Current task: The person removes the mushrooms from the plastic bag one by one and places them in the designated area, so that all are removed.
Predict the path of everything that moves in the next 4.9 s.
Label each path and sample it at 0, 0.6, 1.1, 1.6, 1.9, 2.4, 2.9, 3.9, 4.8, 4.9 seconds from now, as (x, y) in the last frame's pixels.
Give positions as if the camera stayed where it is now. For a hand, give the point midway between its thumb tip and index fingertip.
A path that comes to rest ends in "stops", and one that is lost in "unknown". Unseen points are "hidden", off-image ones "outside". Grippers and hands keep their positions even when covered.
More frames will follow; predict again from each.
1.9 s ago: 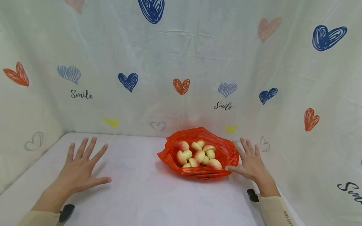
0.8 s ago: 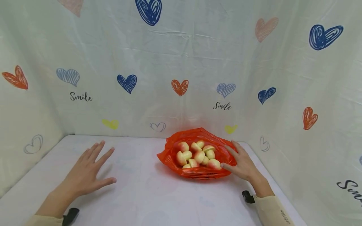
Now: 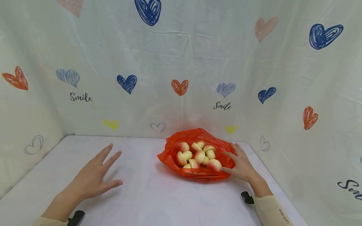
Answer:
left hand: (118, 169) (125, 170) (142, 168) (165, 167) (174, 168) (185, 163) (186, 158) (185, 157) (186, 161) (186, 162)

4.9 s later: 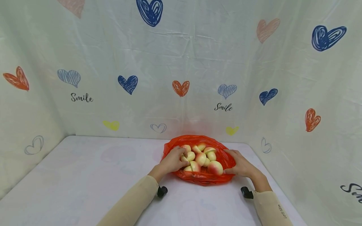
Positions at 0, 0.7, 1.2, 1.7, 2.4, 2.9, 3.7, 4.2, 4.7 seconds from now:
pink-capped toy mushroom: (187, 158) (189, 158) (188, 159) (187, 159) (186, 161) (186, 162) (184, 163) stops

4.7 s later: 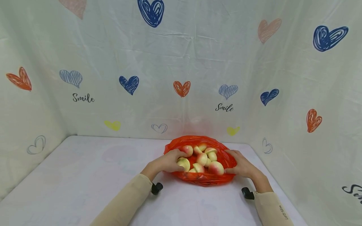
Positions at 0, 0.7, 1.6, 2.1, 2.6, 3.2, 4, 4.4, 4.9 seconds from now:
pink-capped toy mushroom: (183, 164) (183, 167) (188, 159) (178, 158) (169, 155) (158, 150) (151, 149) stops
left hand: (185, 164) (185, 169) (189, 161) (179, 161) (169, 157) (158, 151) (152, 150) (150, 152) (151, 153)

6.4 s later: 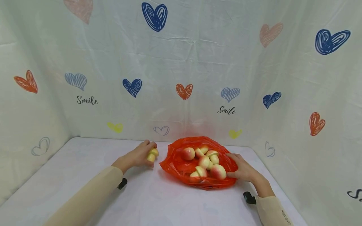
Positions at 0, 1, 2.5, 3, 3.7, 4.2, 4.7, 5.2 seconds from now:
left hand: (154, 158) (152, 157) (151, 155) (149, 156) (149, 155) (146, 155) (148, 156) (159, 160)

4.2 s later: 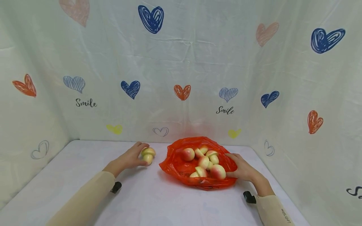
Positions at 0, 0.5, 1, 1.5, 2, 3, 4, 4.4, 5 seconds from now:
left hand: (146, 156) (148, 158) (158, 161) (173, 164) (186, 168) (198, 171) (200, 175) (201, 174) (205, 175)

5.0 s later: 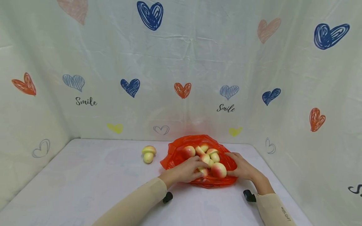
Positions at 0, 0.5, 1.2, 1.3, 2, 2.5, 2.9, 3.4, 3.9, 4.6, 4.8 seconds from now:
pink-capped toy mushroom: (203, 171) (199, 170) (195, 166) (195, 166) (193, 165) (192, 164) (194, 162) (191, 161) (182, 162) (163, 156) (158, 152)
left hand: (205, 173) (201, 171) (196, 168) (196, 168) (194, 166) (194, 166) (196, 163) (192, 161) (182, 162) (163, 157) (157, 153)

